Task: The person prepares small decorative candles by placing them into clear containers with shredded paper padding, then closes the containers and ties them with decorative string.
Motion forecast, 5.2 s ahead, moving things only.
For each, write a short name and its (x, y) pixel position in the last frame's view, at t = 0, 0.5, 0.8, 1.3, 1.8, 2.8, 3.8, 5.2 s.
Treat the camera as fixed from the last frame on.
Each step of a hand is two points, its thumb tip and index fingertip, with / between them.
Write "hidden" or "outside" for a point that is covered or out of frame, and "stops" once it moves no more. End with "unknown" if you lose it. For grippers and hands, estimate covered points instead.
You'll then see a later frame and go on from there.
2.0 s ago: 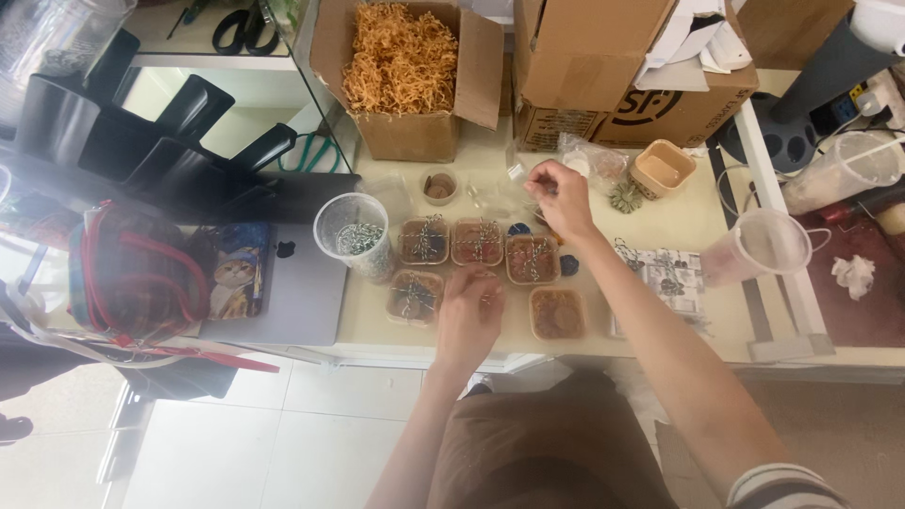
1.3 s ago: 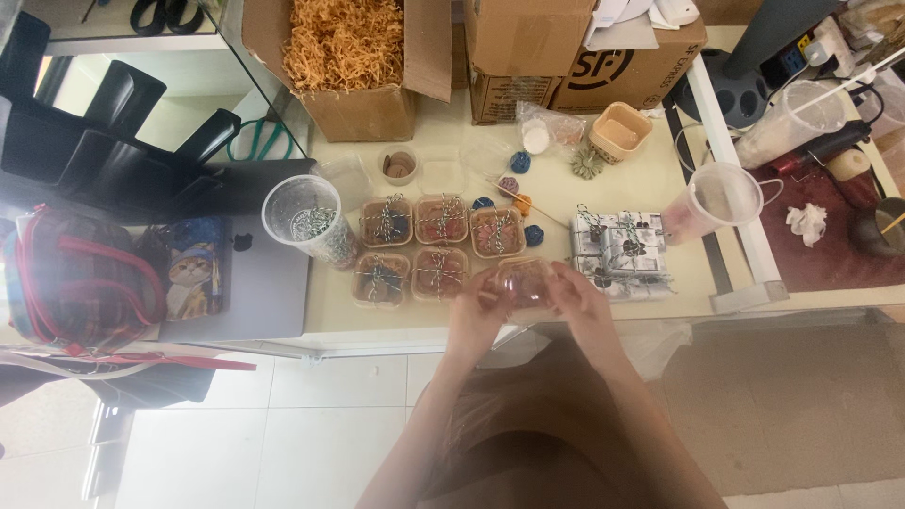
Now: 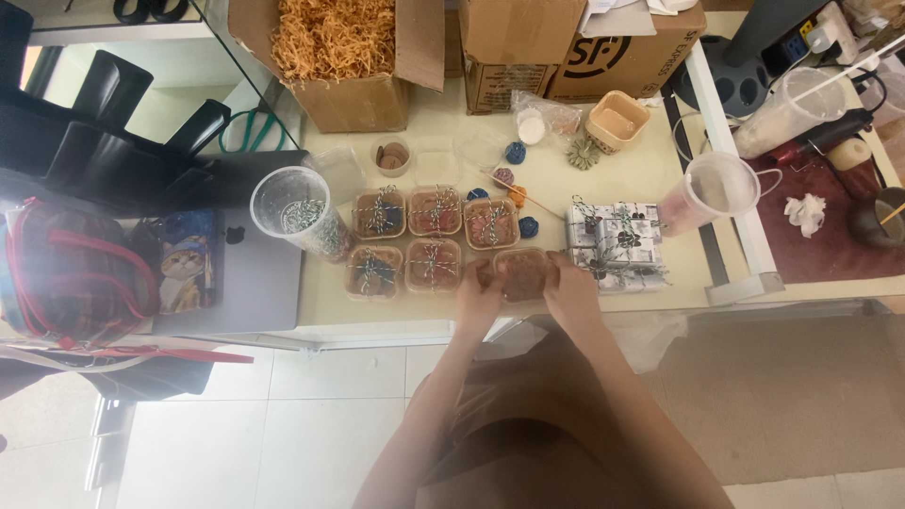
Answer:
green and white string: hidden hidden hidden hidden hidden (468, 125) (550, 193) (514, 274)
left hand: (503, 269)/(489, 261) (524, 296)/(498, 253) (526, 297)/(504, 252) (283, 207)/(281, 205) (287, 203)/(289, 198) (294, 163)/(303, 158) (455, 214)/(462, 210) (471, 300)/(463, 307)
right hand: (555, 268)/(547, 254) (552, 273)/(549, 256) (552, 273)/(549, 256) (480, 231)/(488, 225) (396, 212)/(399, 206) (688, 47)/(671, 57) (685, 123)/(675, 142) (558, 258)/(564, 260)

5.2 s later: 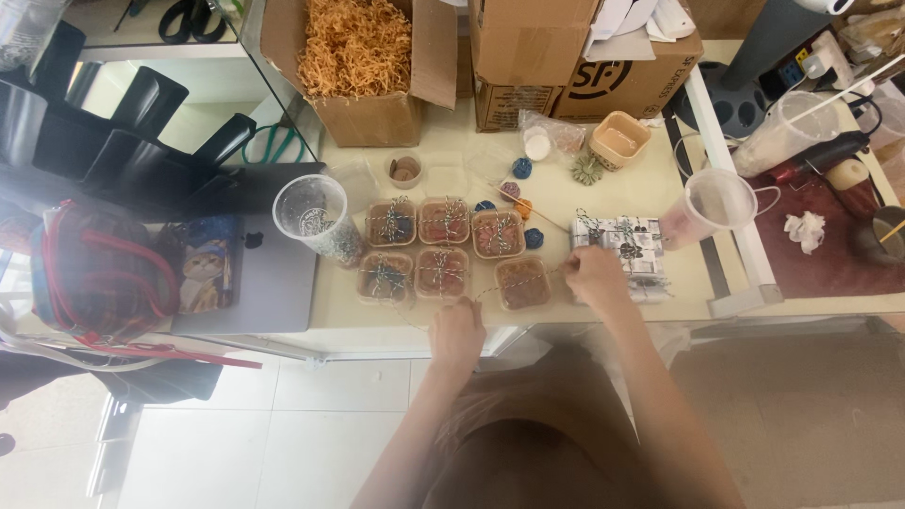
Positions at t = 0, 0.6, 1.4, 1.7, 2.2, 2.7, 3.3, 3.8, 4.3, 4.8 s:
tan square candle container: (522, 283) (525, 284) (551, 194) (520, 230) (478, 247) (492, 243) (503, 248) (510, 298) (512, 291) (526, 297)
clear plastic lid: (522, 283) (525, 284) (551, 194) (520, 230) (478, 247) (492, 243) (503, 248) (511, 301) (512, 291) (526, 297)
green and white string: (520, 280) (526, 282) (549, 183) (518, 224) (482, 234) (494, 225) (504, 233) (509, 291) (516, 290) (529, 296)
left hand: (479, 304)/(471, 311) (529, 315)/(502, 255) (567, 264)/(510, 131) (547, 285)/(477, 173) (504, 289)/(482, 222) (513, 291)/(504, 229) (536, 295)/(495, 216) (508, 358)/(503, 256) (520, 334)/(492, 256) (515, 328)/(513, 265)
right hand: (563, 266)/(569, 269) (558, 276)/(552, 274) (597, 148)/(576, 158) (558, 193)/(536, 204) (543, 249)/(530, 240) (522, 255)/(515, 227) (482, 284)/(496, 234) (543, 251)/(521, 260) (539, 286)/(546, 299) (538, 292)/(561, 291)

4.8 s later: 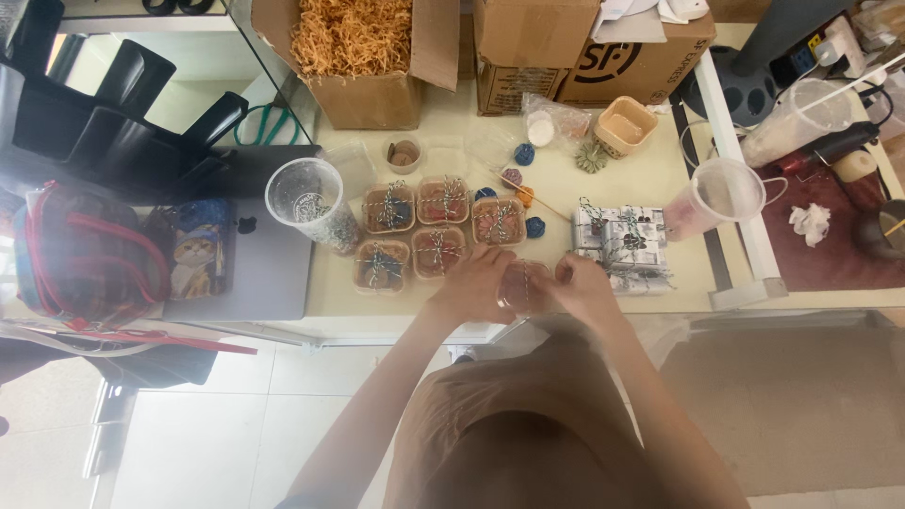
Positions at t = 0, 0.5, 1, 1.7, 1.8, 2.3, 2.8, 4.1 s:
tan square candle container: (523, 287) (514, 279) (514, 281) (514, 281) (514, 281) (514, 281) (514, 281) (508, 275)
clear plastic lid: (523, 287) (514, 279) (514, 281) (514, 281) (514, 281) (514, 281) (514, 281) (508, 275)
green and white string: (526, 286) (513, 282) (509, 269) (514, 265) (514, 258) (521, 257) (521, 263) (509, 271)
left hand: (511, 319)/(510, 254) (475, 300)/(465, 297) (496, 233)/(505, 249) (525, 257)/(532, 249) (526, 261)/(530, 254) (513, 262)/(522, 250) (494, 271)/(501, 263) (484, 263)/(499, 241)
right hand: (535, 282)/(559, 281) (526, 271)/(544, 272) (518, 272)/(542, 267) (544, 221)/(530, 210) (535, 255)/(512, 221) (539, 239)/(545, 246) (548, 250)/(554, 252) (520, 280)/(537, 268)

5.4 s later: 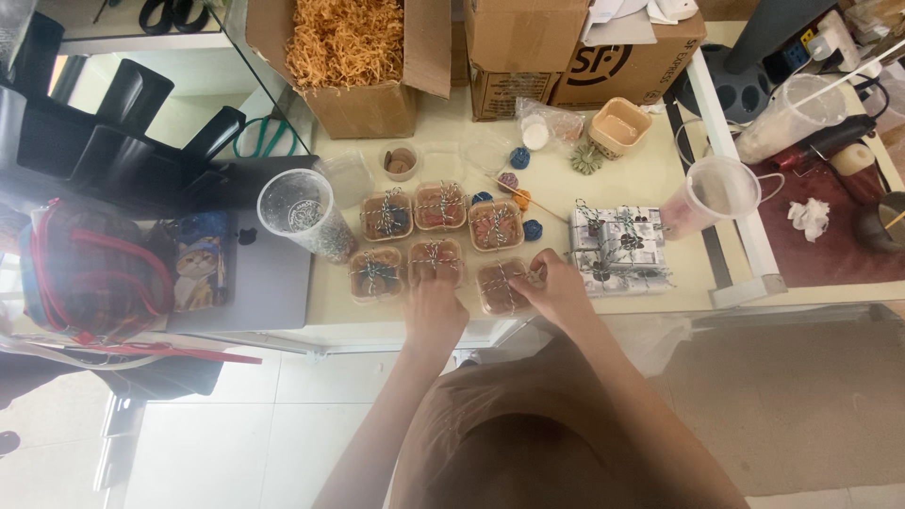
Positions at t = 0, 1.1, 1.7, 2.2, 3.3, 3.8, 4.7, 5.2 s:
tan square candle container: (503, 286) (521, 289) stops
clear plastic lid: (503, 286) (521, 289) stops
green and white string: (503, 281) (515, 282) (519, 284) (521, 282) (525, 285) (525, 288) (521, 282) (521, 280)
left hand: (451, 296)/(453, 272) (484, 280)/(492, 271) (514, 283)/(518, 275) (511, 279)/(517, 275) (519, 278)/(520, 272) (522, 280)/(519, 276) (514, 280)/(514, 274) (513, 274)/(515, 268)
right hand: (513, 282)/(537, 270) (524, 280)/(551, 281) (527, 277)/(540, 275) (529, 285)/(531, 278) (530, 278)/(527, 274) (534, 277)/(532, 272) (525, 283)/(528, 278) (525, 278)/(524, 270)

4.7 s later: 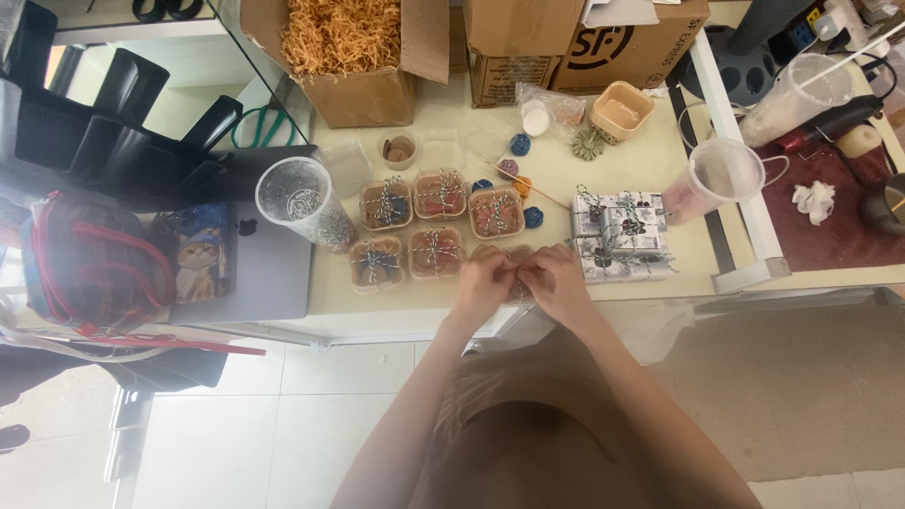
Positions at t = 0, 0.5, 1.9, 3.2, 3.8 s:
tan square candle container: (519, 279) (519, 279) (509, 275) (490, 244) (492, 225)
clear plastic lid: (519, 279) (519, 279) (509, 275) (490, 244) (492, 225)
green and white string: (518, 273) (517, 271) (511, 272) (491, 240) (492, 221)
tied container with blue candle: (376, 264) (376, 264) (376, 264) (363, 260) (383, 235)
tied container with red candle: (436, 252) (436, 252) (436, 252) (426, 250) (441, 230)
tied container with blue candle: (386, 204) (386, 204) (386, 204) (376, 208) (384, 185)
tied container with red candle: (495, 212) (495, 212) (495, 212) (481, 192) (487, 175)
blue yarn-ball candle: (481, 185) (481, 185) (481, 185) (468, 166) (474, 148)
left hand: (510, 271)/(511, 265) (509, 265)/(511, 259) (500, 280)/(492, 253) (450, 280)/(415, 246) (457, 252)/(418, 210)
right hand: (522, 274)/(524, 269) (521, 269)/(520, 261) (545, 260)/(540, 251) (501, 257)/(514, 222) (498, 252)/(493, 227)

